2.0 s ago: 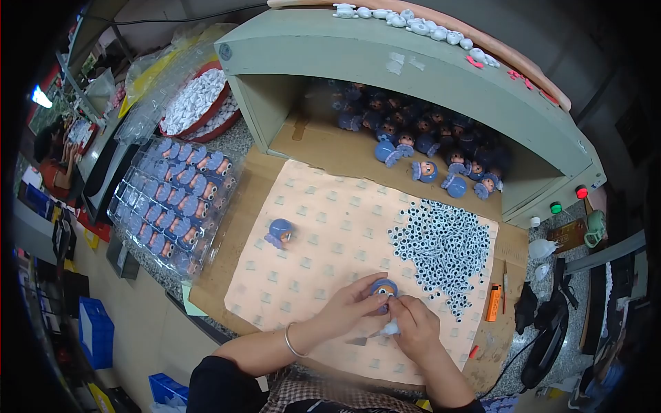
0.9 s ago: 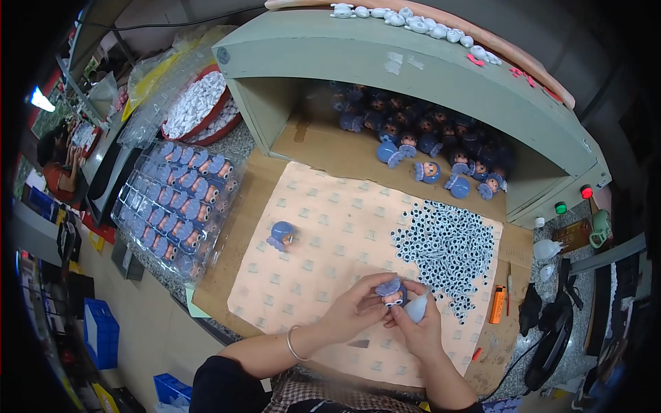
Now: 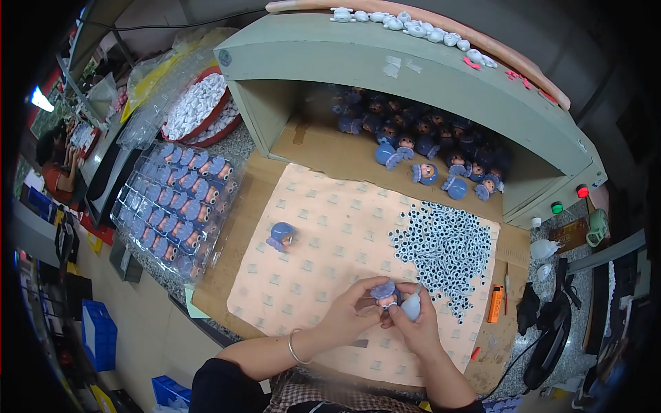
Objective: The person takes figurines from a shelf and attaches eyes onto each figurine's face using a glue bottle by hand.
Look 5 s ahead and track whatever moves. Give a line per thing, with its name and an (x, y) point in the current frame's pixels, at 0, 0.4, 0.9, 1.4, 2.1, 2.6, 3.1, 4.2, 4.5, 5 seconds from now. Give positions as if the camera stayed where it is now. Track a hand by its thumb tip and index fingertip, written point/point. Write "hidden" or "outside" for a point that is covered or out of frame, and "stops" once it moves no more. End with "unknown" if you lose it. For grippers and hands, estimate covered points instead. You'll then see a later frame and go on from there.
translucent glue bottle: (411, 306) (413, 306) (438, 303) (417, 298) (415, 293) (413, 291) (429, 304) (432, 319) (426, 322) (422, 321)
blue hooded figurine: (386, 295) (384, 292) (380, 294) (356, 277) (255, 215) stops
blue hooded figurine: (349, 124) (349, 124) (349, 124) (349, 124) (349, 124) (335, 121) (390, 298) (379, 298) stops
left hand: (379, 310)/(385, 280) (380, 302)/(382, 270) (382, 312)/(386, 279) (353, 289)/(357, 261) (338, 175)/(339, 146) (354, 137)/(343, 115) (389, 298)/(391, 282) (384, 312)/(386, 280) stops
right hand: (393, 305)/(399, 287) (394, 304)/(400, 283) (417, 297)/(424, 282) (401, 297)/(406, 287) (403, 296)/(411, 274) (404, 292)/(413, 267) (409, 303)/(422, 282) (431, 321)/(437, 308) (416, 324)/(431, 309) (413, 323)/(429, 308)

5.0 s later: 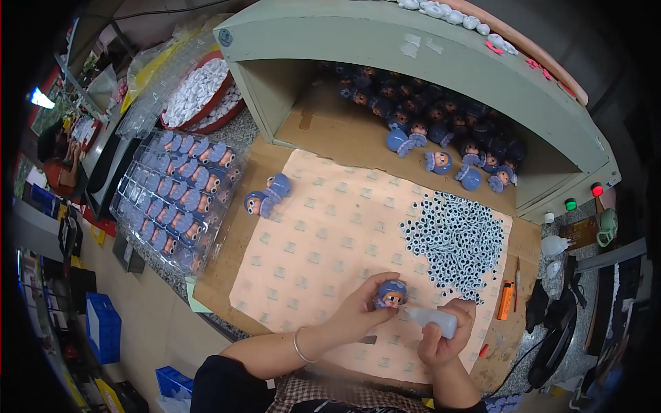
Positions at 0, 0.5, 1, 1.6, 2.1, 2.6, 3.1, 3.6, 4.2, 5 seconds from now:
translucent glue bottle: (436, 321) (435, 321) (442, 320) (444, 318) (443, 315) (451, 314) (443, 315) (451, 311) (439, 241) (462, 297)
right hand: (427, 323)/(443, 307) (426, 322)/(442, 306) (436, 321)/(449, 308) (433, 317)/(450, 304) (433, 314)/(450, 301) (444, 318)/(455, 305) (434, 315)/(450, 303) (443, 313)/(458, 299) (429, 242)/(430, 238) (441, 291)/(442, 278)

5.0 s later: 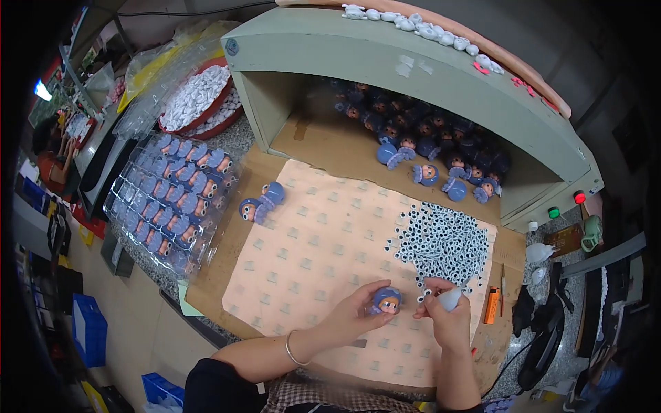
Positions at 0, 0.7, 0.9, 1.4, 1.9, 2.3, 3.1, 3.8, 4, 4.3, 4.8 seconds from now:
translucent glue bottle: (449, 299) (434, 304) (429, 303) (424, 301) (421, 302) (423, 304) (434, 296) (418, 306) (417, 306) stops
white plastic eye piece: (424, 295) (405, 305) (400, 306) (395, 306) (391, 306) (393, 305) (392, 298) stops
left hand: (390, 317)/(389, 283) (389, 317)/(387, 281) (389, 318)/(387, 280) (390, 318)/(390, 280) (388, 315)/(389, 278) (391, 311)/(399, 277) (390, 303)/(392, 279) (385, 306)/(392, 273) stops
right hand: (429, 294)/(429, 282) (412, 307)/(413, 301) (408, 307)/(410, 302) (405, 307)/(410, 300) (399, 307)/(406, 300) (400, 307)/(408, 301) (410, 297)/(413, 285) (396, 304)/(401, 283) stops

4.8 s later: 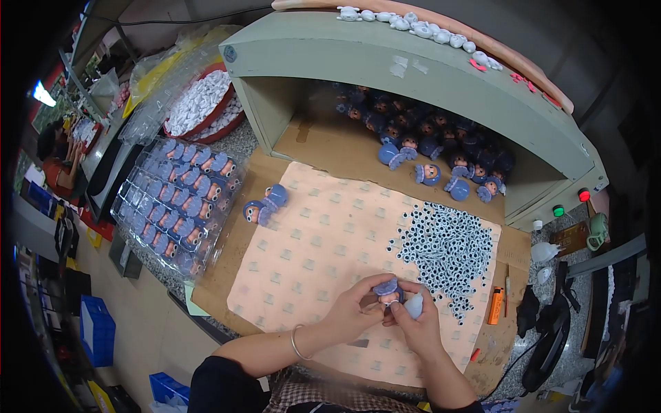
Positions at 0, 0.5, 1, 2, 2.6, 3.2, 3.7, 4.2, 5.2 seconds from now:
translucent glue bottle: (413, 306) (417, 305) (418, 294) (419, 289) (419, 288) (419, 290) (416, 292) (416, 291) (420, 288)
blue hooded figurine: (387, 293) (387, 290) (384, 294) (274, 165) stops
blue hooded figurine: hidden hidden hidden hidden hidden hidden hidden (281, 196) (323, 244)
blue hooded figurine: hidden hidden hidden hidden hidden hidden hidden (324, 138) (327, 218)
left hand: (383, 306)/(390, 276) (385, 305)/(387, 268) (388, 312)/(394, 276) (353, 138)/(352, 115) (364, 131)/(362, 107) (383, 99)/(372, 82) (349, 90)/(340, 76) (353, 104)/(349, 91) (330, 262)/(327, 232)
right hand: (394, 304)/(400, 286) (396, 303)/(402, 283) (405, 297)/(414, 277) (409, 291)/(415, 271) (406, 290)/(413, 273) (407, 291)/(413, 272) (402, 292)/(410, 272) (403, 292)/(411, 272) (409, 290)/(414, 274)

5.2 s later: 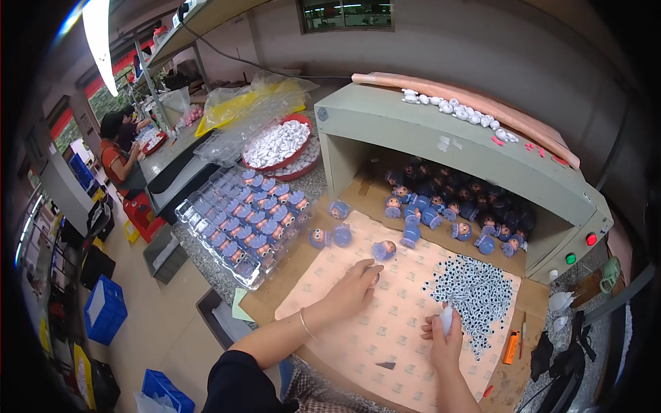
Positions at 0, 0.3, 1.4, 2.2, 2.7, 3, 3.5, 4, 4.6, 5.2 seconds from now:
translucent glue bottle: (446, 319) (444, 325) (459, 325) (479, 327) (470, 341) stops
blue hooded figurine: (372, 277) (412, 325) (419, 332) (429, 327) stops
left hand: (376, 290)/(378, 265) (415, 334)/(422, 310) (423, 343)/(432, 316) (432, 338)/(438, 311) stops
right hand: (437, 318)/(442, 308) (430, 326)/(441, 312) (452, 329)/(461, 318) (476, 330)/(483, 320) (464, 343)/(475, 333) (461, 344)/(474, 332) (461, 342)/(471, 333) (460, 341)/(471, 331) stops

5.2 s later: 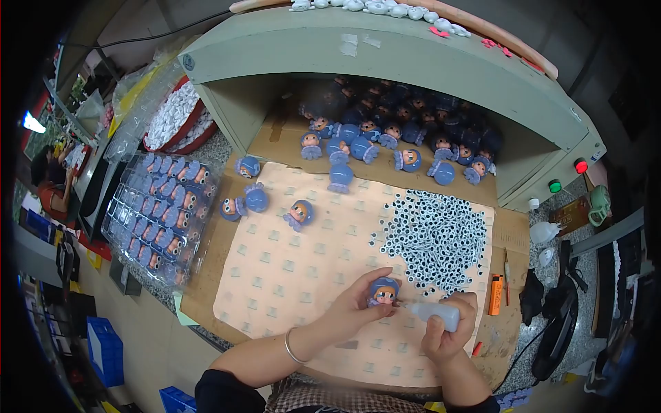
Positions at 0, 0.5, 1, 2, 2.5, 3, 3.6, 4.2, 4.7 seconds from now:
translucent glue bottle: (437, 315) (441, 310) (440, 310) (439, 311) (457, 285) (386, 233) (365, 235) (446, 306) (433, 302)
blue hooded figurine: (383, 292) (383, 293) (383, 293) (384, 295) (384, 295) (390, 316) (391, 326) (382, 298) (385, 298)
white plastic eye piece: hidden hidden hidden hidden hidden hidden hidden (420, 301) (399, 308)
right hand: (429, 315)/(444, 301) (433, 312)/(447, 297) (431, 311)/(446, 296) (430, 314)/(444, 298) (458, 288)/(467, 273) (381, 241)/(387, 235) (375, 239)/(377, 228) (421, 306)/(420, 299) (410, 309)/(411, 303)

